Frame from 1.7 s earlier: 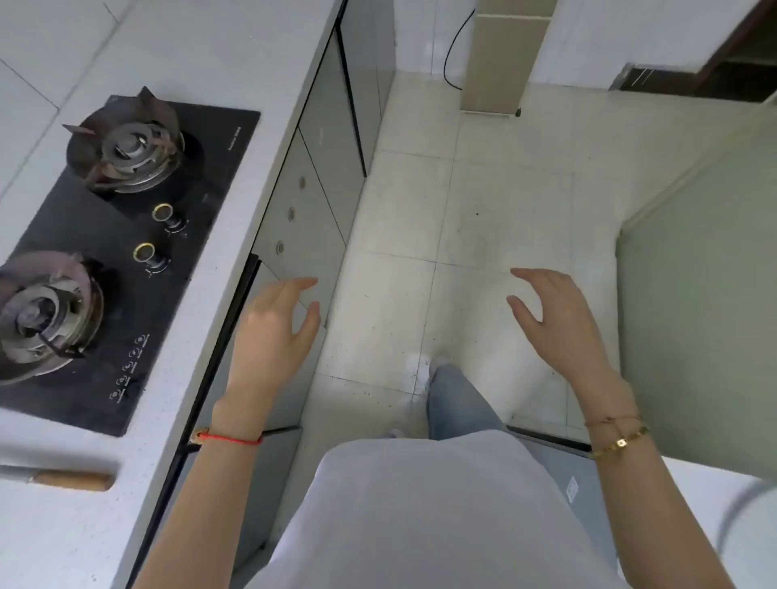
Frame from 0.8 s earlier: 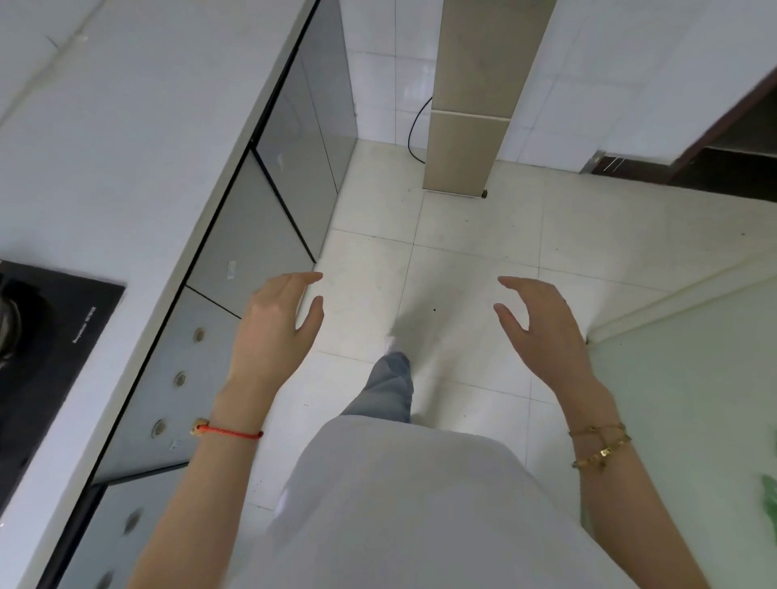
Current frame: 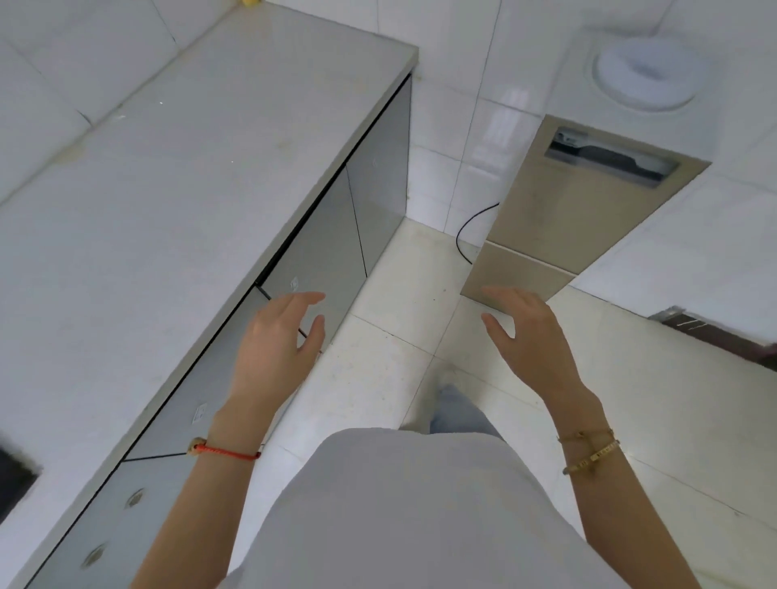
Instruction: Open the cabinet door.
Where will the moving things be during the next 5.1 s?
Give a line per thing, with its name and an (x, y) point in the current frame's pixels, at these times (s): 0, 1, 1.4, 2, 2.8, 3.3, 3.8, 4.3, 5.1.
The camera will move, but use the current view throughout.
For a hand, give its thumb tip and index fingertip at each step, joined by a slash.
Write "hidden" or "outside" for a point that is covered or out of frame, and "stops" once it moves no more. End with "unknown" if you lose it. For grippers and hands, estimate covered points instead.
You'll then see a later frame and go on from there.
grey cabinet door with black frame: (209, 391) (209, 391) (209, 391) (209, 391) (209, 391) (209, 391) (249, 365) (272, 371) (312, 404)
left hand: (316, 322)/(318, 302) (350, 308)/(331, 298) (350, 325)/(330, 319) (311, 315)/(294, 312) (300, 338)/(289, 335) (255, 311)/(245, 306) (246, 304)/(236, 299) (274, 321)/(265, 318) (324, 376)/(307, 378)
right hand: (487, 316)/(486, 293) (405, 181)/(385, 175) (394, 194)/(374, 188) (349, 220)/(332, 216) (323, 285)/(311, 279) (296, 285)/(282, 276) (291, 295)/(276, 285) (302, 313)/(285, 302) (347, 382)/(328, 381)

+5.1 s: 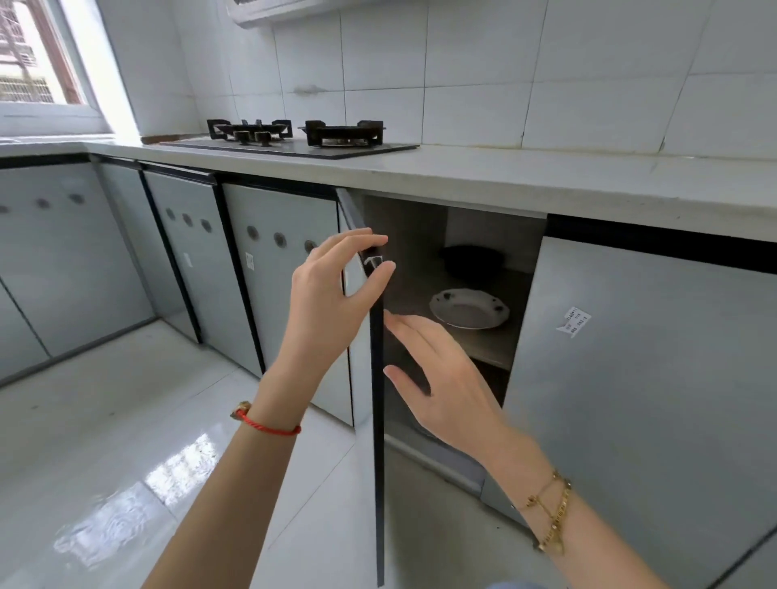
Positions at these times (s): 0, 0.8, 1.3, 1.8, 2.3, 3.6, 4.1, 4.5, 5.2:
grey cabinet door with black frame: (364, 383) (286, 360) (273, 344) (266, 350) (255, 350) stops
grey cabinet door with black frame: (631, 419) (631, 419) (631, 419) (631, 419) (631, 419) (669, 460) (741, 511) outside outside
left hand: (388, 262)/(384, 235) (156, 253)/(152, 234) (115, 241)/(113, 220) (134, 240)/(124, 213) (381, 278)/(381, 257) (545, 354)/(549, 323) (691, 540)/(705, 487) outside unknown
right hand: (386, 368)/(386, 319) (189, 360)/(182, 296) (149, 339)/(144, 275) (215, 328)/(209, 285) (452, 287)/(453, 258) (583, 317)/(606, 267) outside outside unknown

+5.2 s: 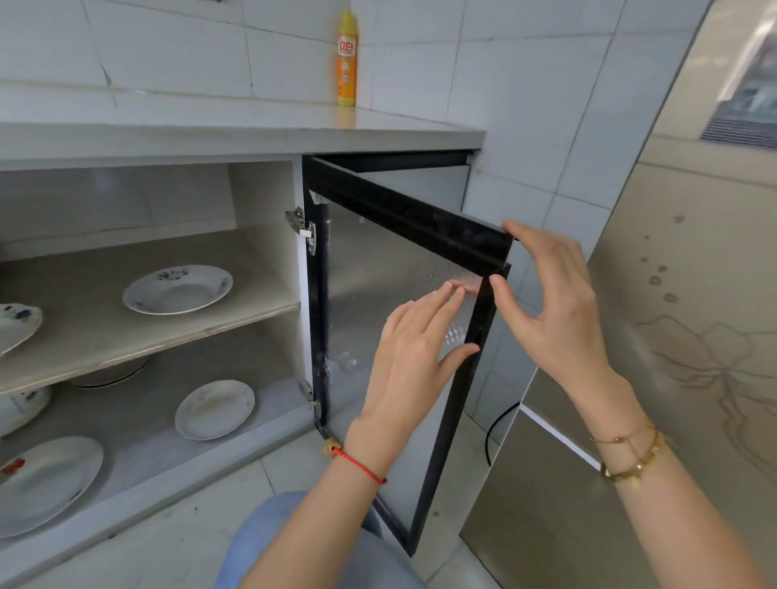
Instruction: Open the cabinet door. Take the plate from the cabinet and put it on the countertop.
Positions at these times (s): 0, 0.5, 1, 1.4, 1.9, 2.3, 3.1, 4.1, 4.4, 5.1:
grey cabinet door with black frame: (395, 346) (390, 348) (384, 371) stops
white deep plate with pink flowers: (178, 289) (178, 289) (178, 289) (178, 289) (178, 289) (180, 285) (175, 307) outside outside outside
left hand: (473, 346)/(457, 289) (458, 343)/(445, 290) (157, 345)/(142, 303) outside (84, 304)/(73, 293) (124, 294)/(110, 293) (117, 321)/(122, 328) outside outside outside
right hand: (497, 272)/(511, 226) (485, 265)/(499, 218) (294, 295)/(287, 254) (193, 307)/(189, 281) (225, 277)/(231, 266) (223, 275)/(231, 271) (224, 294)/(226, 300) (131, 159)/(136, 166) outside outside

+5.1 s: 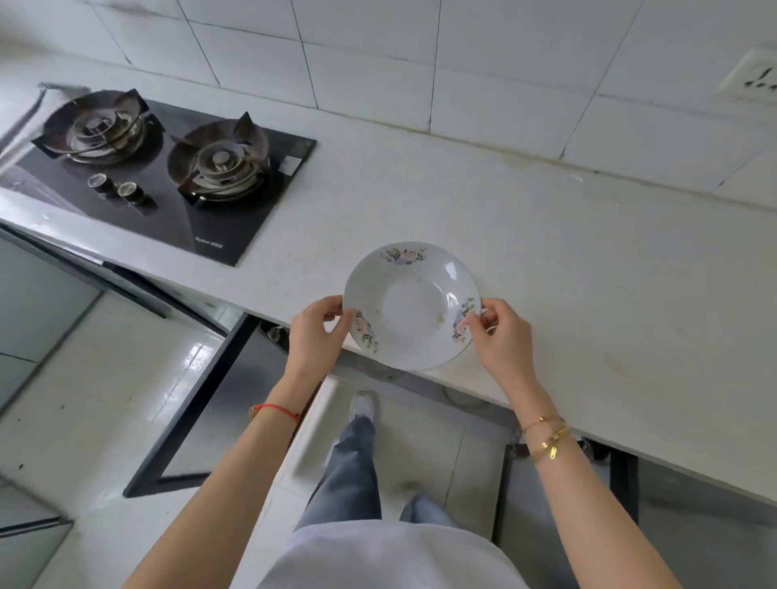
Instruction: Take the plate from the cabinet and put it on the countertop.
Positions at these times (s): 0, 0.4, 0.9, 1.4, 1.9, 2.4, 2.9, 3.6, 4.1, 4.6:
white deep plate with pink flowers: (412, 305) (385, 210) (389, 161) (400, 157) stops
left hand: (350, 310)/(357, 304) (333, 208)/(339, 204) (347, 154)/(351, 156) (362, 145)/(364, 149) (342, 136)/(342, 125) (314, 169)/(317, 148) (292, 350)/(292, 322) (213, 510)/(217, 476) (260, 442)/(262, 422) (325, 375)/(324, 365)
right hand: (469, 314)/(472, 313) (432, 217)/(436, 215) (426, 165)/(428, 167) (433, 157)/(436, 160) (437, 153)/(449, 143) (443, 194)/(454, 175) (473, 359)/(475, 330) (420, 506)/(425, 471) (398, 455)/(404, 433) (406, 385)/(411, 372)

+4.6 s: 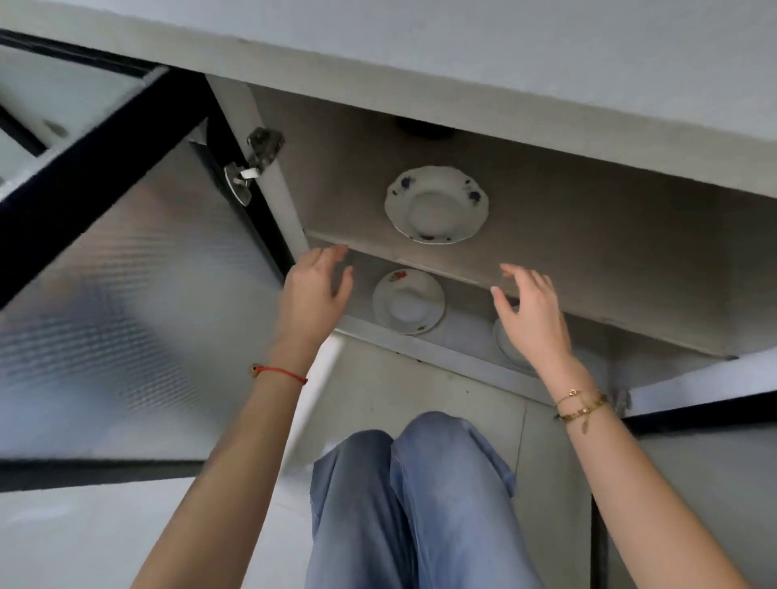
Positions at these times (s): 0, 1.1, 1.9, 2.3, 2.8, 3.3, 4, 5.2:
scalloped white plate with blue flowers: (436, 204) (436, 209) (415, 254) (390, 290) hidden outside outside outside
left hand: (344, 271)/(342, 257) (393, 216)/(391, 214) (360, 275)/(362, 261) (262, 362)/(268, 318) unknown
right hand: (498, 289)/(503, 269) (475, 221)/(478, 222) (473, 273)/(479, 265) (523, 333)/(527, 309) unknown

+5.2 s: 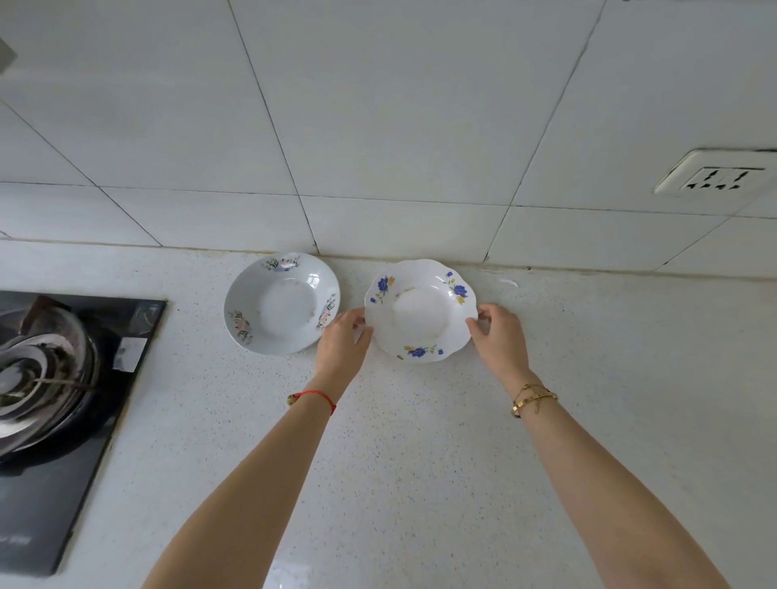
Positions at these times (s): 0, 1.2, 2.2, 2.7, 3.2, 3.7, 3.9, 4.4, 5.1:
white plate with red flower: (335, 521) (335, 521) (335, 521) (335, 521) (335, 521) (335, 521) (335, 521) (335, 521) (332, 501)
left hand: (370, 329)/(365, 312) outside outside unknown
right hand: (469, 320)/(479, 309) outside/(568, 581) outside outside outside outside (389, 588)/(391, 568) (371, 505)/(372, 491) (359, 482)/(364, 475)

